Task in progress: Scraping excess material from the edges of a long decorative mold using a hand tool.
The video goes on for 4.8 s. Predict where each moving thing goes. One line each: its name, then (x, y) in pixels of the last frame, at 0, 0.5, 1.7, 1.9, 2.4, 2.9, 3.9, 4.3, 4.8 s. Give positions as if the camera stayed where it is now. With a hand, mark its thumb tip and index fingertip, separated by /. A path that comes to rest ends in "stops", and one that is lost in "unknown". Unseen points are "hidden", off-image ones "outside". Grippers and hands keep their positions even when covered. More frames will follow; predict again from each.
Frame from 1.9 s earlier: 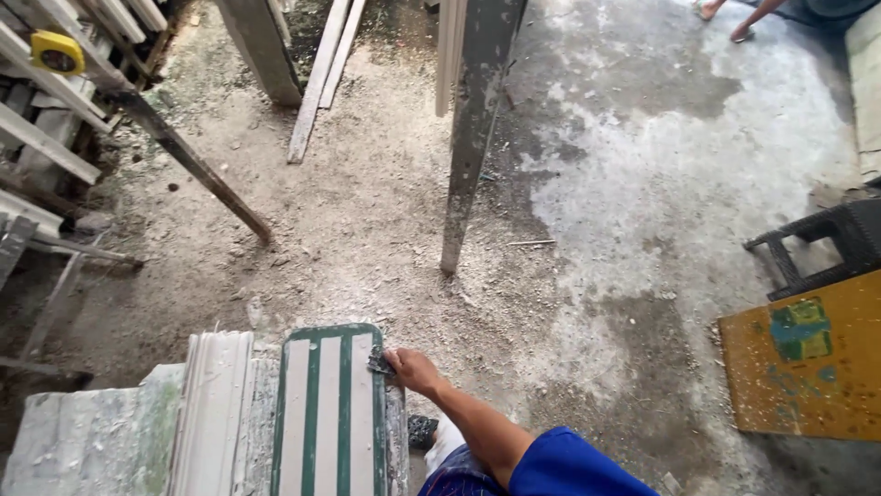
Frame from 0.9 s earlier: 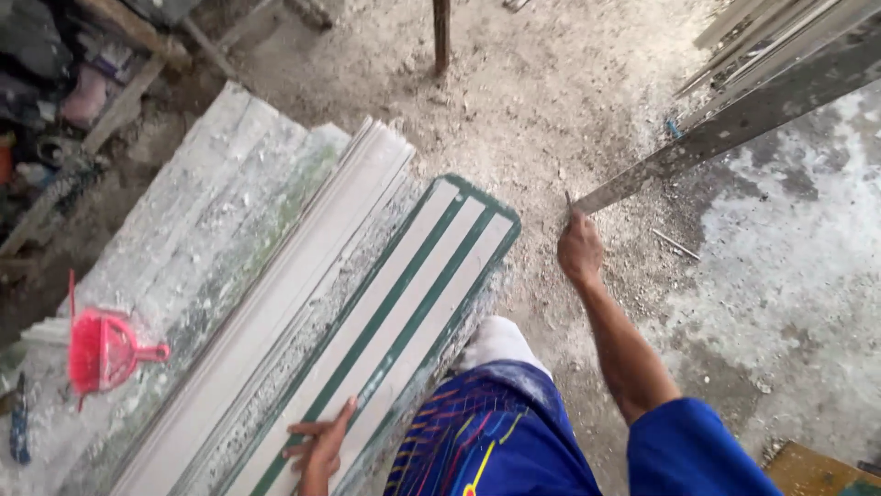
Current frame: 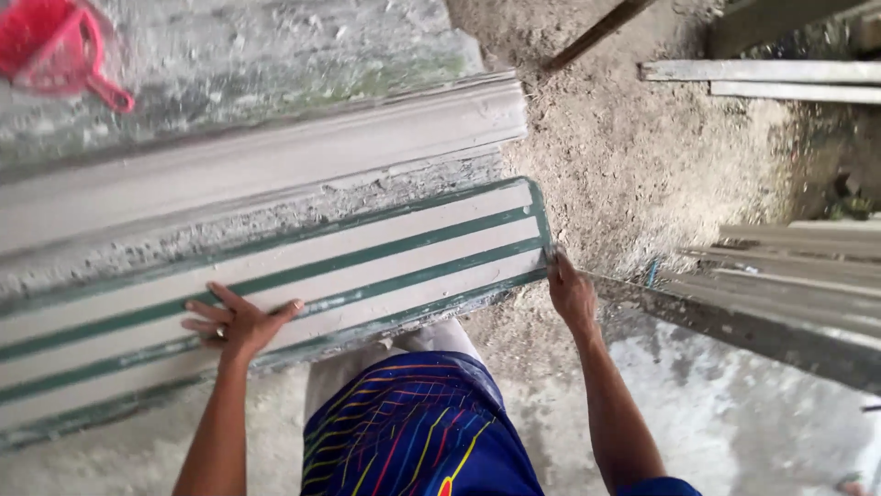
small metal scraper: (552, 252) (539, 215) (388, 287) (305, 310) (238, 330) (117, 380) (335, 353) (302, 351) (399, 323)
left hand: (295, 301)/(210, 288) (300, 293)/(210, 280) (269, 329)/(205, 324) (262, 338)/(203, 326) (240, 355)/(198, 335) (209, 377)/(178, 370) (194, 415)/(171, 413) (289, 411)/(266, 414) (388, 392)/(373, 393)
right hand: (546, 265)/(549, 251) (548, 223)/(539, 211) (404, 300)/(390, 285) (330, 320)/(314, 306) (261, 341)/(248, 324) (137, 390)/(139, 371) (349, 370)/(335, 351) (323, 364)/(308, 345) (417, 338)/(404, 321)

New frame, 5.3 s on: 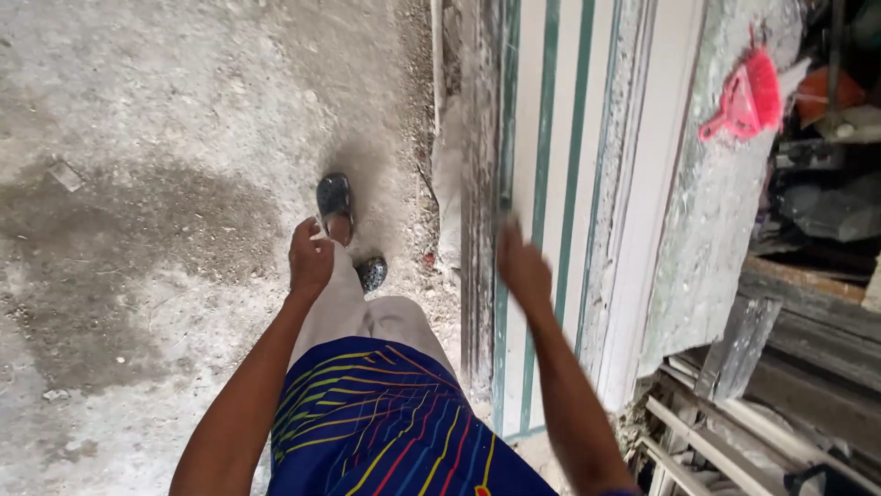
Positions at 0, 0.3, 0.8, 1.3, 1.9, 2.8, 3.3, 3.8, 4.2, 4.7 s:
small metal scraper: (507, 222) (502, 102) outside outside outside outside outside outside outside outside
left hand: (325, 240)/(312, 220) (245, 239)/(223, 220) (224, 187)/(195, 176) outside outside outside outside outside outside outside
right hand: (500, 245)/(509, 232) (488, 126)/(498, 124) outside outside outside outside outside outside outside outside

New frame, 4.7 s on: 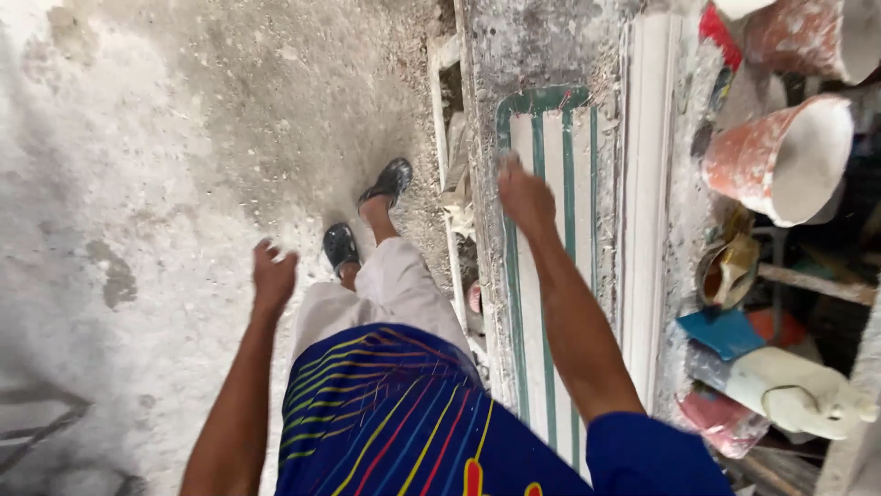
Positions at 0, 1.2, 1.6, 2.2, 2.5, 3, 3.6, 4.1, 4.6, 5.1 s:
small metal scraper: (508, 164) (512, 126) (499, 134) (503, 200) (505, 224) (531, 317) (536, 459) outside outside outside
left hand: (293, 254)/(264, 243) (419, 72)/(407, 45) (382, 27)/(367, 1) (385, 20)/outside (398, 14)/outside (415, 157)/(424, 124) (431, 261)/(447, 239) (524, 430)/(529, 399) outside outside
right hand: (498, 183)/(505, 171) (498, 133)/(502, 127) (488, 133)/(496, 131) (474, 198)/(495, 200) (486, 241)/(498, 235) (515, 332)/(521, 327) (528, 478)/(520, 453) outside outside outside

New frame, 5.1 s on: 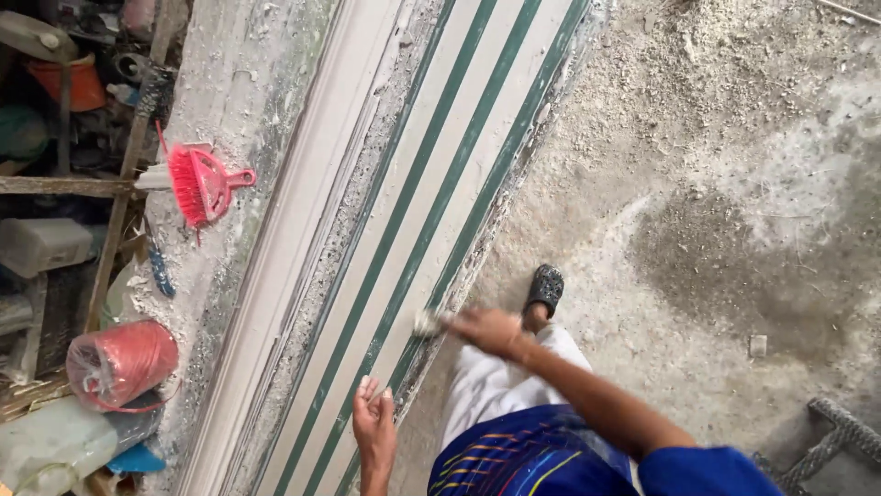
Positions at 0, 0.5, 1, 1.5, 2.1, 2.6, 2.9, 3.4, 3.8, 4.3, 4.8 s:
small metal scraper: (428, 324) (474, 214) (571, 11) outside outside outside outside outside outside (417, 42) (390, 109)
left hand: (386, 390)/(365, 377) (386, 339)/(367, 333) (462, 246)/(437, 244) (443, 275)/(421, 278) (431, 202)/(407, 251) (428, 184)/(404, 244) (437, 171)/(400, 247) (430, 167)/(396, 243) (413, 163)/(378, 238) (415, 172)/(379, 251) (443, 172)/(399, 233)
right hand: (464, 313)/(443, 317) (497, 196)/(498, 216) outside outside outside outside outside outside outside (428, 28)/(420, 33) (397, 100)/(390, 99)

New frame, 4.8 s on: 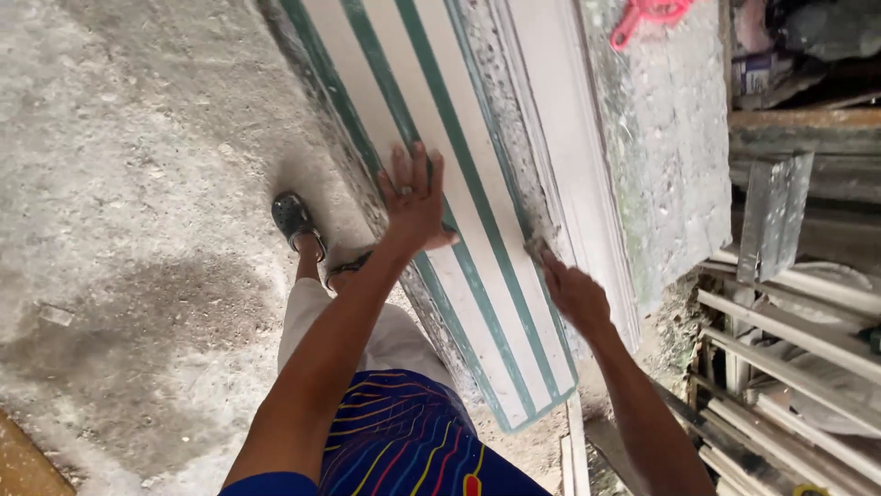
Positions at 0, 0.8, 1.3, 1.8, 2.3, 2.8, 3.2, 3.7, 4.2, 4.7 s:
small metal scraper: (537, 249) outside outside outside outside outside hidden hidden hidden hidden
left hand: (454, 238)/(438, 154) (444, 244)/(437, 156) outside outside outside outside outside unknown
right hand: (540, 268)/(541, 252) outside outside outside outside outside unknown

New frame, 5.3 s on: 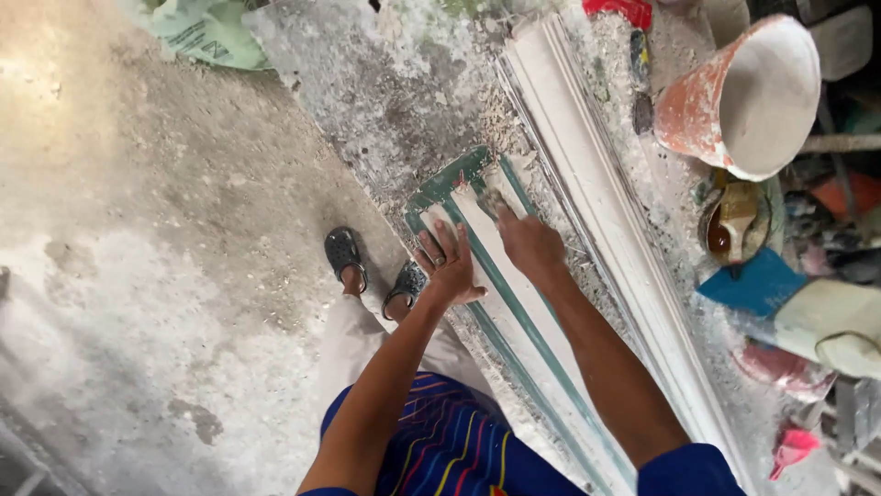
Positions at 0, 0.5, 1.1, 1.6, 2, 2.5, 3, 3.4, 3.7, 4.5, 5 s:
small metal scraper: (493, 204) (530, 252) (519, 259) (482, 250) (553, 375) (603, 447) outside outside outside outside outside
left hand: (485, 290)/(460, 222) (483, 292)/(458, 223) (487, 286)/(463, 226) (333, 378)/(314, 365) (290, 418)/(276, 407) (295, 471)/(282, 465) outside outside outside outside outside
right hand: (500, 225)/(500, 207) (543, 273)/(537, 258) (525, 282)/(520, 262) (490, 268)/(487, 259) (554, 383)/(554, 362) (612, 460)/(603, 442) outside outside outside outside outside

